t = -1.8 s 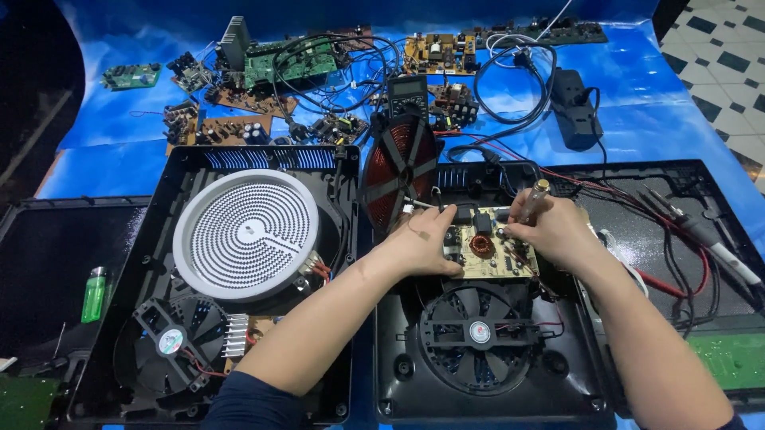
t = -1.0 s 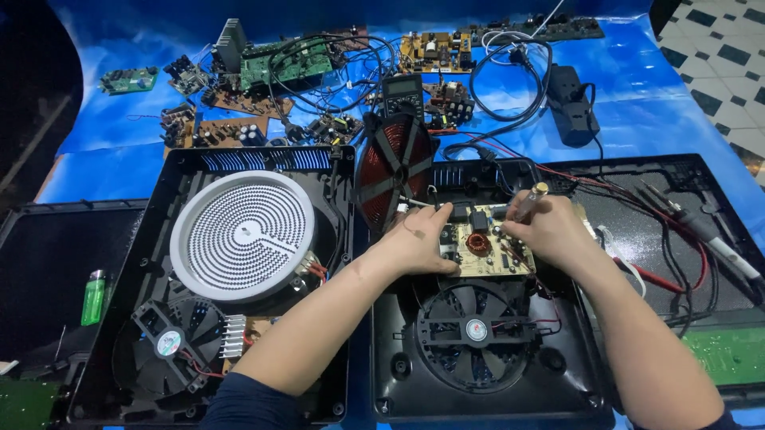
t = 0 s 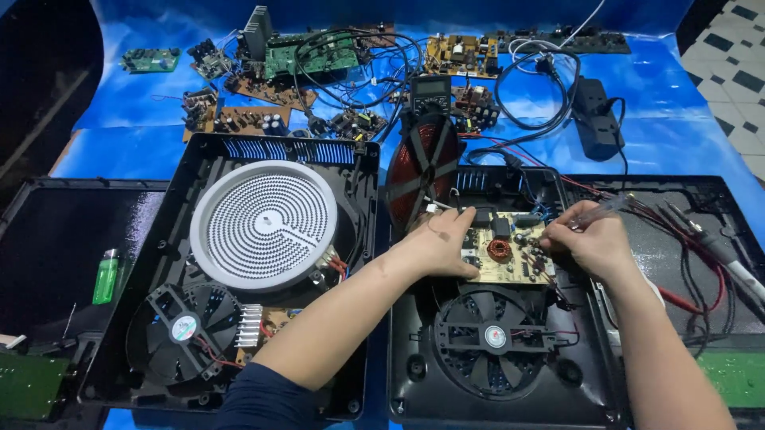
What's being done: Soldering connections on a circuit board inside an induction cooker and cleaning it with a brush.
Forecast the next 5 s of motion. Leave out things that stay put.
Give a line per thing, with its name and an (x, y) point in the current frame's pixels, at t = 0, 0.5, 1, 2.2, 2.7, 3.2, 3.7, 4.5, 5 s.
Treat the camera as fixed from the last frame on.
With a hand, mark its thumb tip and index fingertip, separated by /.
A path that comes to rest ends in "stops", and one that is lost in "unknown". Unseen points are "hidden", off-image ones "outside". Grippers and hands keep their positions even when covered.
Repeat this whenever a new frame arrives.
clear-handled tester screwdriver: (585, 220) (577, 220) (576, 222) (603, 226) (595, 228) (576, 235) (586, 191) (566, 193) (558, 196)
right hand: (551, 232)/(557, 230) (537, 237)/(546, 229) (535, 231)/(542, 229) (566, 226)/(570, 227) (565, 231)/(567, 231) (548, 230)/(559, 240) (556, 201)/(557, 208) (540, 208)/(543, 212) (534, 210)/(539, 215)

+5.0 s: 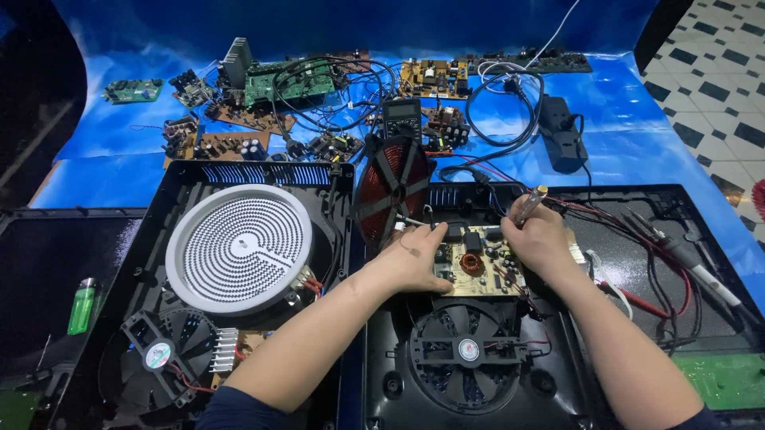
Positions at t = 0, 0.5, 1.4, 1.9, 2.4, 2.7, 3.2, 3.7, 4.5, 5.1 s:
clear-handled tester screwdriver: (527, 208) (526, 208) (533, 212) (555, 233) (544, 237) (542, 235) (520, 234) (545, 232) (541, 236) (549, 235)
right hand: (505, 222)/(511, 226) (506, 225)/(511, 227) (510, 226)/(514, 224) (522, 251)/(531, 244) (517, 255)/(523, 249) (517, 251)/(524, 248) (505, 252)/(514, 246) (521, 253)/(527, 246) stops

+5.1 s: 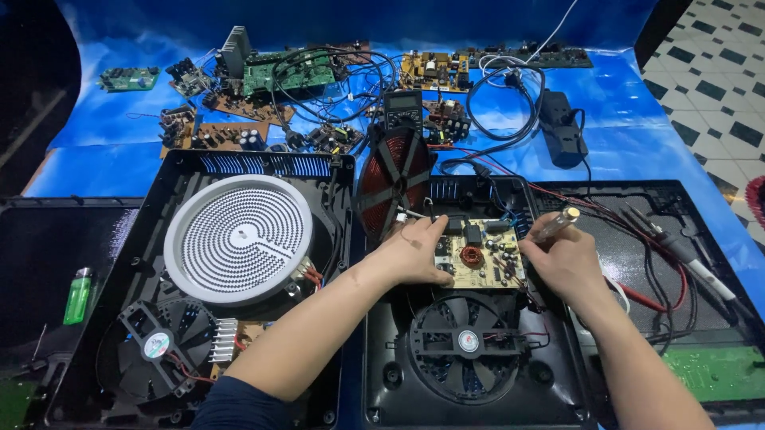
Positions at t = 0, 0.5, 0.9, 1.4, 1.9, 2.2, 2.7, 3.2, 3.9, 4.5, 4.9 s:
clear-handled tester screwdriver: (550, 229) (544, 233) (538, 237) (557, 236) (552, 237) (545, 237) (529, 234) (546, 229) (535, 244) (561, 242) (500, 240)
left hand: (450, 281)/(443, 220) (448, 280)/(443, 219) (449, 280)/(443, 219) (449, 279)/(443, 219) (448, 279)/(442, 218) (449, 279)/(442, 218) (452, 283)/(442, 221) (457, 271)/(454, 218) (461, 268)/(460, 221) (460, 267)/(461, 222) (471, 256)/(470, 240)
right hand: (522, 244)/(529, 242) (517, 250)/(526, 249) (513, 247)/(520, 251) (527, 250)/(533, 244) (525, 255)/(531, 250) (519, 253)/(525, 249) (508, 249)/(518, 247) (509, 243)/(517, 239) (508, 248)/(514, 249) (530, 237)/(532, 237) (516, 261)/(502, 250)

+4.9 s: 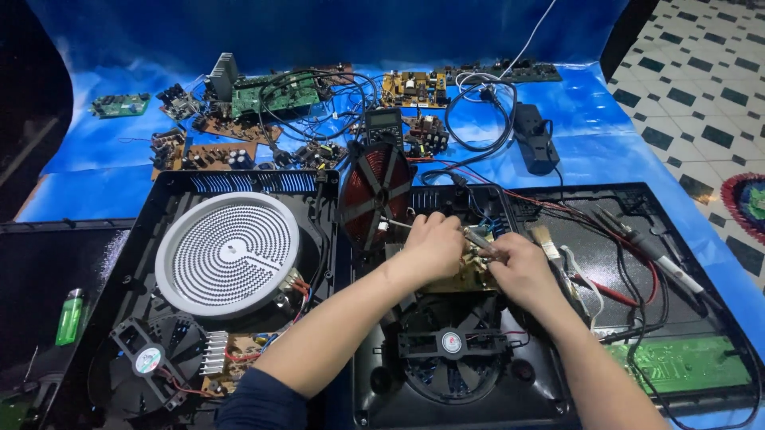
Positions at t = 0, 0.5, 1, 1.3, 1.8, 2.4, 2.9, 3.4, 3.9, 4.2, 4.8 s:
clear-handled tester screwdriver: (483, 245) (627, 207) (490, 258) (485, 261) (484, 263) (484, 262) (510, 246) (501, 255) (503, 280) (502, 284) (499, 285)
left hand: (456, 261)/(455, 246) (455, 217)/(459, 205) (466, 256)/(469, 242) (467, 270)/(472, 255) (474, 264)/(473, 257) (474, 263)/(475, 258) (488, 252)/(481, 256) (485, 255)/(476, 263) (486, 256)/(477, 259) (490, 260)/(480, 263) (486, 264)/(477, 266)
right hand: (499, 264)/(486, 254) (592, 219)/(594, 206) (488, 273)/(498, 261) (498, 270)/(493, 258) (497, 268)/(492, 265) (498, 269)/(492, 265) (509, 249)/(506, 247) (513, 261)/(500, 250) (518, 280)/(499, 265) (516, 282)/(498, 266) (508, 285)/(491, 265)

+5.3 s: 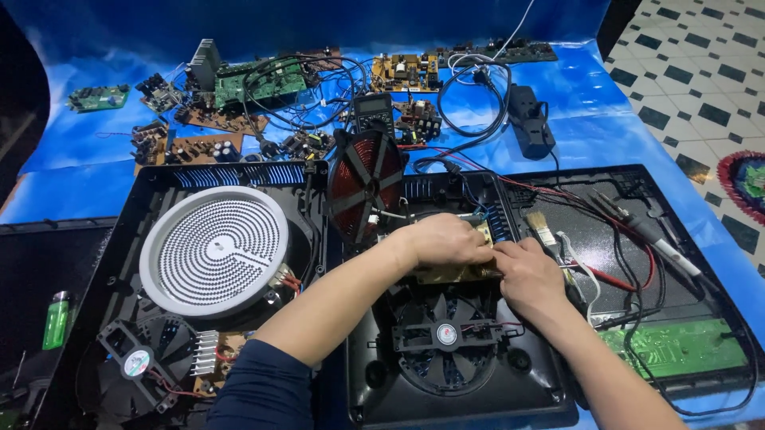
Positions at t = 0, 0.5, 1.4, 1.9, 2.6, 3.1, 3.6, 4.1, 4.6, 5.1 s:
clear-handled tester screwdriver: (493, 272) (525, 252) (543, 253) (541, 274) (513, 244) (539, 339) (545, 329) (503, 243) (507, 250) (526, 233)
cream circuit board with copper toroid and heatsink: (452, 269) (453, 269) (447, 252) stops
left hand: (478, 248)/(481, 252) (490, 237)/(486, 244) (446, 229)/(448, 227) (436, 226)/(437, 226) (438, 232)/(439, 224) (435, 227)/(437, 227) (433, 228)/(436, 223) (452, 234)/(447, 228) (511, 361)/(520, 322) (519, 368)/(503, 320)
right hand: (493, 270)/(489, 257) (514, 249)/(511, 233) (535, 260)/(541, 250) (530, 281)/(530, 275) (506, 245)/(508, 237) (549, 345)/(531, 324) (547, 334)/(525, 303) (492, 259)/(506, 244) (499, 261)/(510, 253) (512, 237)/(517, 233)

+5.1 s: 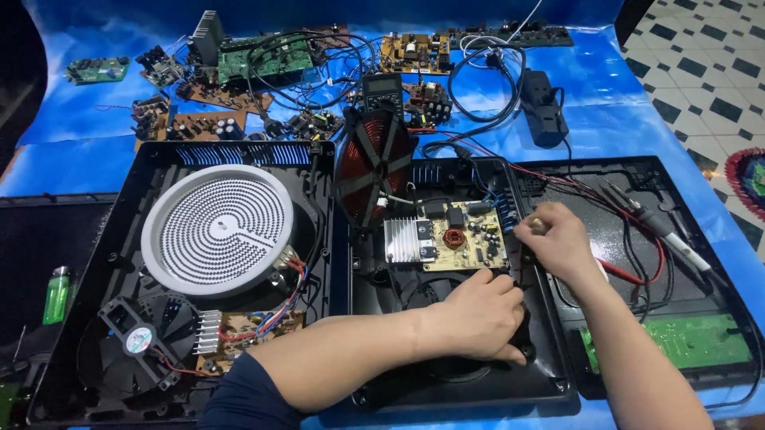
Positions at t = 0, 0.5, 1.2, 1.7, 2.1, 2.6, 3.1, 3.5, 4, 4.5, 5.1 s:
clear-handled tester screwdriver: (534, 226) (604, 263) (588, 240) (590, 239) (581, 235) (530, 228) (543, 226) (642, 232) (514, 215) (536, 212) (561, 212)
left hand: (524, 359)/(508, 312) (536, 357)/(506, 303) (531, 353)/(509, 303) (531, 356)/(516, 301) (529, 355)/(510, 305) (528, 356)/(511, 305) (538, 334)/(519, 291) (446, 213)/(438, 205) (433, 213)/(436, 199) (421, 204)/(438, 193) (456, 246)/(443, 197)
right hand: (520, 230)/(525, 226) (585, 260)/(589, 263) (574, 240)/(574, 239) (573, 241)/(581, 252) (561, 245)/(566, 231) (528, 243)/(529, 223) (533, 238)/(540, 220) (646, 221)/(603, 197) (484, 222)/(494, 205) (509, 199)/(514, 199) (550, 194)/(549, 192)

